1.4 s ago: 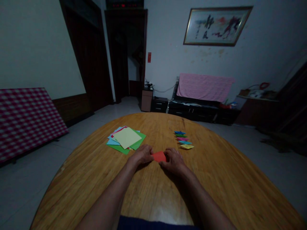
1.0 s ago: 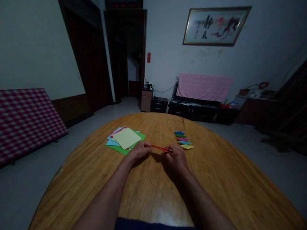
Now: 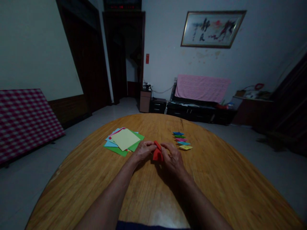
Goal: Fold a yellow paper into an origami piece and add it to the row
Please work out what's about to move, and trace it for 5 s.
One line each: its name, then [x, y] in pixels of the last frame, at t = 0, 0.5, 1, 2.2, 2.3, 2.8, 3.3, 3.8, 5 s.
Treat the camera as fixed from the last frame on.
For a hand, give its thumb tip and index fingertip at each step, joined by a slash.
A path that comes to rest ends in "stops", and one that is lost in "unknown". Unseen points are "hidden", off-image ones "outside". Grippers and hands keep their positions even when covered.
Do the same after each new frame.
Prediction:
red folded paper: [158, 152] [160, 157] [160, 160] [161, 161] [161, 161] [162, 162] [162, 164] [162, 165] [162, 167]
left hand: [157, 147]/[159, 150] [160, 151]/[159, 154] [160, 148]/[158, 151] [160, 153]/[160, 150] stops
right hand: [163, 149]/[159, 146] [162, 148]/[160, 149] [160, 149]/[159, 152] [161, 150]/[160, 154] [161, 149]/[160, 154] [160, 150]/[160, 155] [159, 151]/[160, 155] [160, 152]/[160, 156] [161, 152]/[163, 158]

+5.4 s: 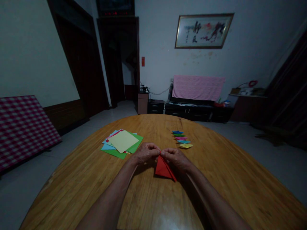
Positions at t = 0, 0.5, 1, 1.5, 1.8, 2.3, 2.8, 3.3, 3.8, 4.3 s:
left hand: [160, 153]/[159, 154] [161, 153]/[160, 154] [162, 152]/[160, 153] [163, 149]/[163, 150] [162, 150]/[163, 150] [163, 148]/[163, 149] [162, 149]/[162, 152] stops
right hand: [161, 153]/[163, 157] [162, 152]/[163, 156] [162, 151]/[164, 156] [163, 148]/[165, 153] [164, 149]/[164, 153] [164, 147]/[166, 151] [163, 148]/[163, 150] [163, 149]/[164, 153] [162, 150]/[163, 154] [162, 150]/[165, 156]

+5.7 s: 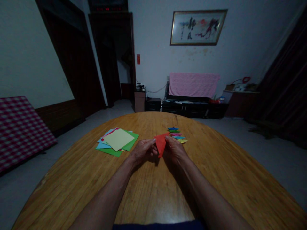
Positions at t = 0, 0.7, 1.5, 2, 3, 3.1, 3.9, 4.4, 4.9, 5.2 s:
red folded paper: [161, 143] [159, 149] [159, 157] [159, 158] [160, 159] [160, 159] [159, 162] stops
left hand: [157, 140]/[157, 149] [153, 145]/[157, 143] [155, 142]/[156, 145] [155, 143]/[155, 145] [155, 145]/[156, 145] [155, 145]/[156, 145] [156, 148]/[154, 148] stops
right hand: [164, 137]/[165, 138] [160, 142]/[155, 146] [158, 146]/[159, 149] [157, 147]/[159, 151] stops

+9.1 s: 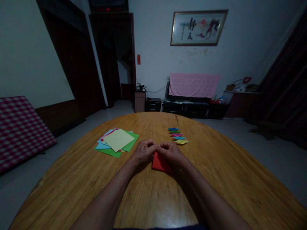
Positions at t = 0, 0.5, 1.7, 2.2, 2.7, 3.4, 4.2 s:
red folded paper: [160, 162] [160, 159] [158, 146] [156, 142] [156, 142] [156, 142] [153, 143]
left hand: [157, 148]/[156, 151] [154, 146]/[154, 150] [155, 141]/[154, 143] [157, 144]/[157, 143] unknown
right hand: [157, 149]/[158, 152] [158, 149]/[159, 152] [160, 145]/[160, 148] [157, 145]/[155, 144] [156, 146]/[155, 144] [155, 147]/[154, 145] [154, 150]/[152, 142]

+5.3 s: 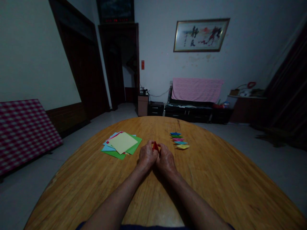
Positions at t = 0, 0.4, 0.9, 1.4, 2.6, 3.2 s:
red folded paper: [155, 147] [155, 147] [153, 148] [153, 150] [158, 159] [158, 159]
left hand: [154, 151]/[154, 142] [153, 151]/[155, 146] [152, 150]/[155, 148] [152, 152]/[155, 149] [156, 157]/[159, 155] [153, 156]/[156, 156]
right hand: [157, 153]/[156, 145] [157, 153]/[155, 147] [157, 154]/[153, 145] [157, 156]/[153, 146] [163, 158]/[161, 157] [165, 158]/[161, 157]

